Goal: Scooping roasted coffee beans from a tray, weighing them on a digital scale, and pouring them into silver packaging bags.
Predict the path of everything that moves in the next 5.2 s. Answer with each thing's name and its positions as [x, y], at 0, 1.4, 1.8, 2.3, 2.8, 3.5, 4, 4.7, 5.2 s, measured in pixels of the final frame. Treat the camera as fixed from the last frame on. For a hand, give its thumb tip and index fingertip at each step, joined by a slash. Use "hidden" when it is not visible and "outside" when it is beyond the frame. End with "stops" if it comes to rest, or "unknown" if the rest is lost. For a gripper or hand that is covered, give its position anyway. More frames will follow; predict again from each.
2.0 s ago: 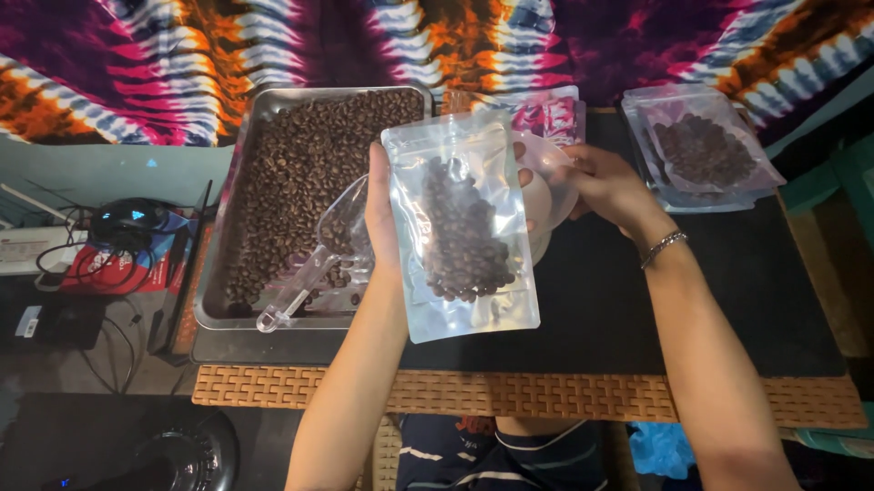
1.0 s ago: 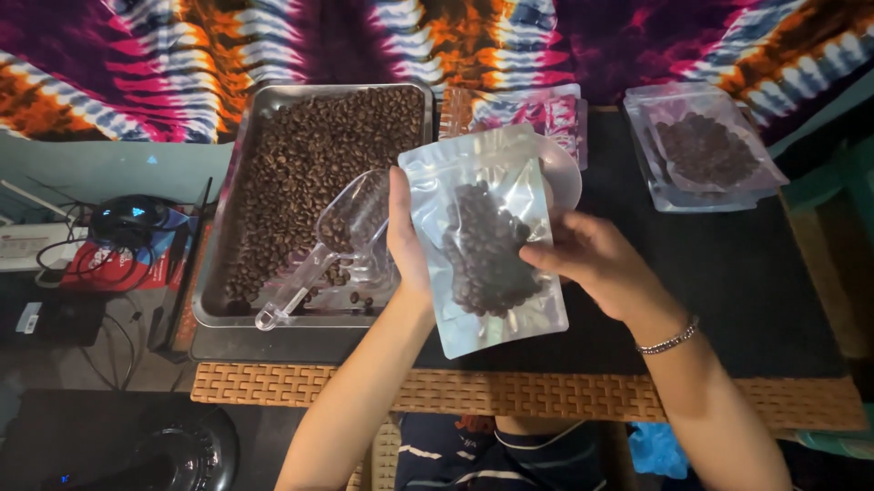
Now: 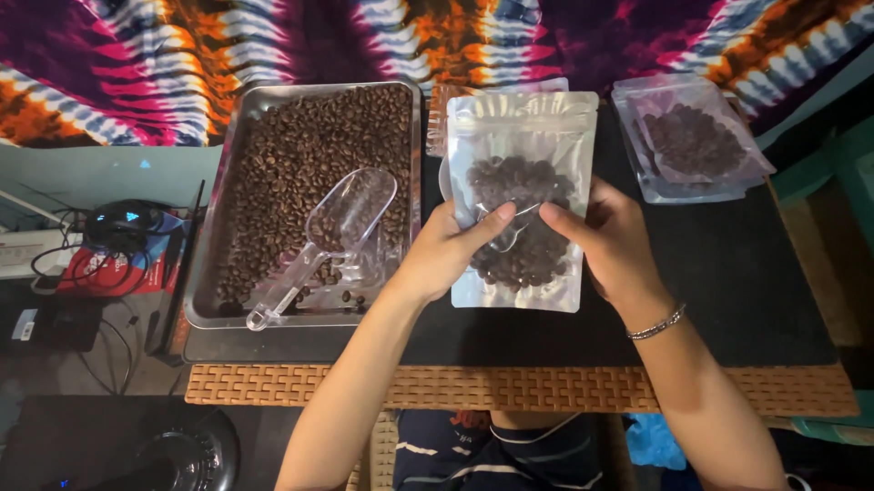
silver pouch filled with coffee beans: [520, 202] [522, 258] [522, 257] [519, 257] [519, 253] [531, 246] [516, 189] [521, 172] [520, 175]
left hand: [515, 206]/[518, 198] [514, 215]/[502, 228] [535, 212]/[516, 224] [513, 205]/[497, 233] [484, 193]/[487, 224] [533, 250]/[515, 237] [504, 197]/[497, 196] [490, 182]/[497, 192] [477, 173]/[495, 187]
right hand: [531, 207]/[550, 196] [524, 199]/[530, 206] [521, 205]/[533, 207] [517, 202]/[530, 211] [553, 194]/[559, 221] [577, 179]/[573, 210] [528, 209]/[532, 195] [567, 175]/[542, 171] [574, 172]/[549, 173]

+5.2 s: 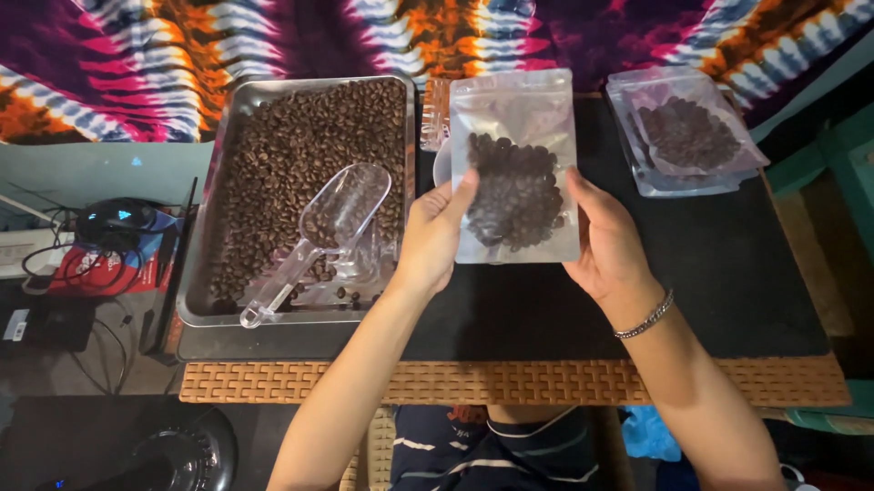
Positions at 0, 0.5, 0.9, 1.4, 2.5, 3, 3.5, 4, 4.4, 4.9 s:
silver pouch filled with coffee beans: [515, 168] [518, 164] [506, 152] [509, 154] [762, 82] [684, 124] [681, 124] [681, 122] [694, 124] [694, 124]
left hand: [472, 166]/[490, 180] [503, 188]/[496, 185] [498, 181]/[492, 176] [453, 152]/[484, 169] [384, 166]/[445, 177] [395, 165]/[454, 179] [400, 167]/[458, 181] [439, 167]/[428, 214] [428, 195]/[426, 190] [299, 269]/[283, 268]
right hand: [568, 165]/[544, 166] [533, 195]/[537, 177] [514, 206]/[525, 184] [564, 173]/[544, 168] [815, 107]/[813, 77] [746, 120]/[742, 119] [748, 116]/[748, 109] [740, 105]/[727, 97] [603, 150]/[589, 140] [609, 142]/[603, 129]

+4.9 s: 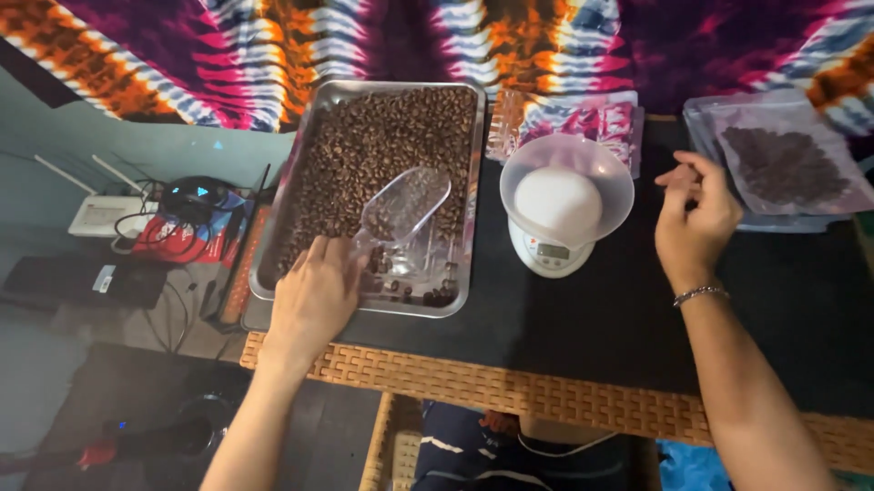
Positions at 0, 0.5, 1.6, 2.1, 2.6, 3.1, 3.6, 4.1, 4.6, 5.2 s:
clear plastic scoop: [384, 226] [379, 234] [414, 176] [392, 190] [413, 191] [478, 178] [503, 183] [508, 181] [515, 181] [523, 171]
left hand: [362, 259]/[347, 257] [350, 258]/[345, 265] [397, 204]/[393, 200] [387, 232]/[367, 214] [402, 230]/[381, 211] [446, 213]/[440, 179] [460, 207]/[468, 185] [460, 206]/[478, 182] [463, 209]/[485, 185] [477, 194]/[500, 175]

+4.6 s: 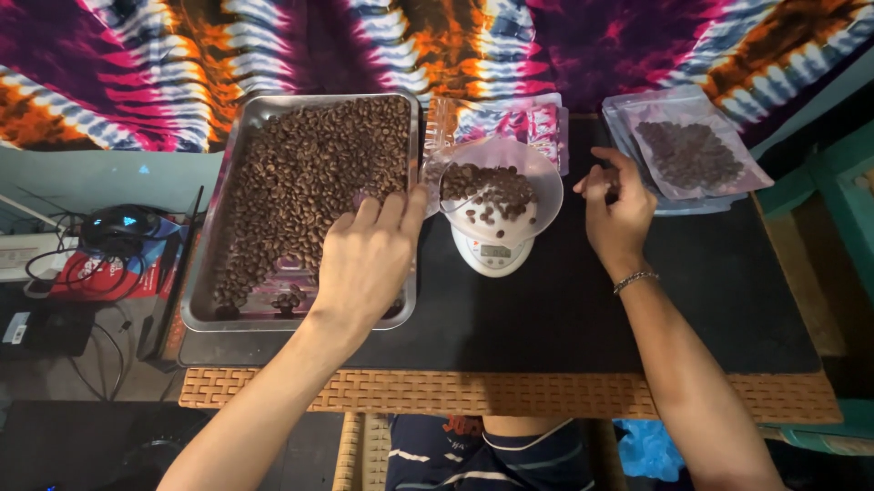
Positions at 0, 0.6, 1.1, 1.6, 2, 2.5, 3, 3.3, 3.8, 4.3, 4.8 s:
clear plastic scoop: [448, 187] [454, 176] [459, 172] [401, 153] [340, 167] [338, 171] [306, 189] [317, 240] [351, 234] [334, 245] [354, 222]
left hand: [398, 218]/[416, 193] [411, 203]/[430, 182] [418, 189]/[443, 174] [388, 195]/[374, 156] [331, 212]/[312, 181] [328, 214]/[309, 187] [298, 226]/[275, 181] [269, 274]/[301, 214] [313, 278]/[337, 225] [312, 280]/[318, 252] [331, 266]/[334, 234]
right hand: [601, 167]/[593, 152] [600, 167]/[594, 152] [599, 167]/[592, 153] [596, 166]/[587, 153] [566, 209]/[516, 169] [510, 212]/[487, 204] [650, 174]/[595, 159] [654, 167]/[602, 153] [648, 173]/[599, 156] [650, 174]/[598, 156] [656, 172]/[605, 156]

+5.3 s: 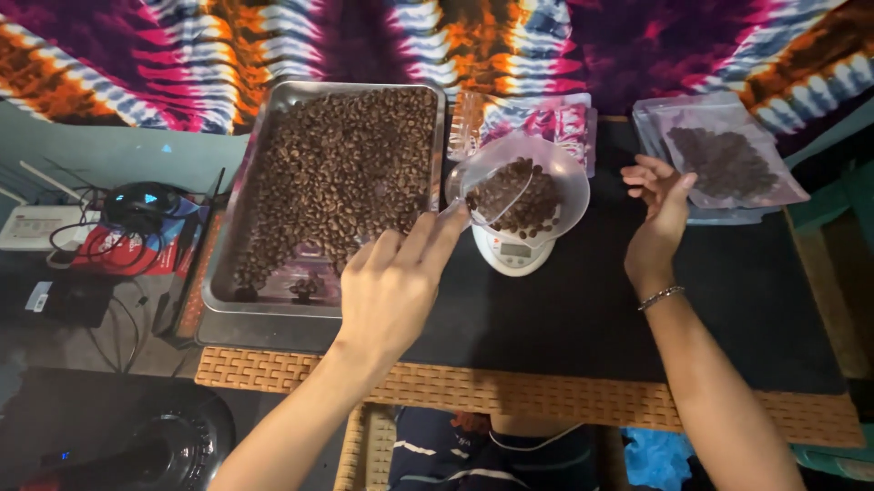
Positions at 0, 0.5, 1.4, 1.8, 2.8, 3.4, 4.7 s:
clear plastic scoop: [470, 200] [481, 198] [488, 198] [478, 189] [356, 154] [356, 209] [407, 197]
left hand: [407, 234]/[460, 212] [447, 220]/[468, 211] [458, 228]/[481, 217] [450, 211]/[471, 201] [344, 194]/[339, 166] [348, 213]/[328, 243] [384, 238]/[390, 216]

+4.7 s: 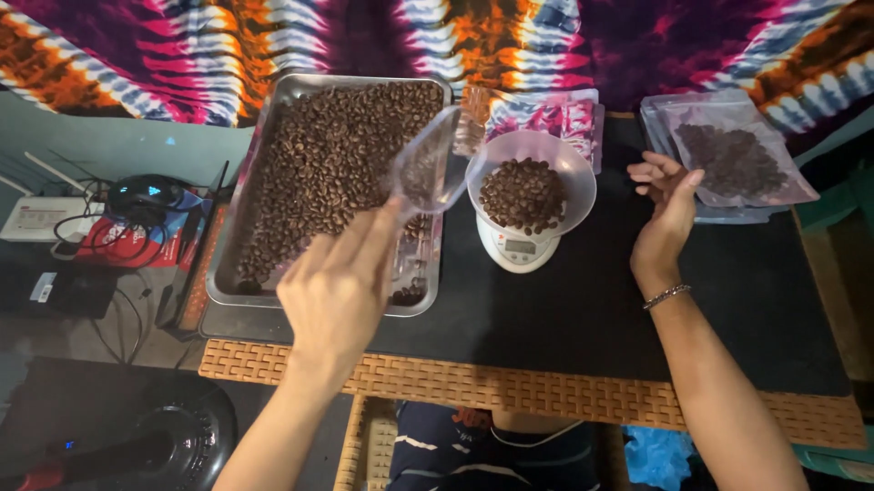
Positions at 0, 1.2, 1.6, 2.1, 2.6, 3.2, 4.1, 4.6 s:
clear plastic scoop: [414, 191] [475, 197] [476, 199] [479, 196] [395, 187] [342, 207] stops
left hand: [390, 232]/[397, 210] [431, 225]/[459, 210] [435, 224]/[464, 212] [439, 224]/[466, 212] [389, 232]/[374, 203] [351, 252]/[319, 225] [455, 187]/[467, 161] [446, 177]/[462, 156]
right hand: [702, 177]/[645, 155] [704, 176]/[646, 154] [704, 176]/[645, 154] [704, 176]/[645, 154] [697, 176]/[638, 157] [700, 178]/[642, 159] [595, 157]/[607, 149] [602, 145]/[613, 142]

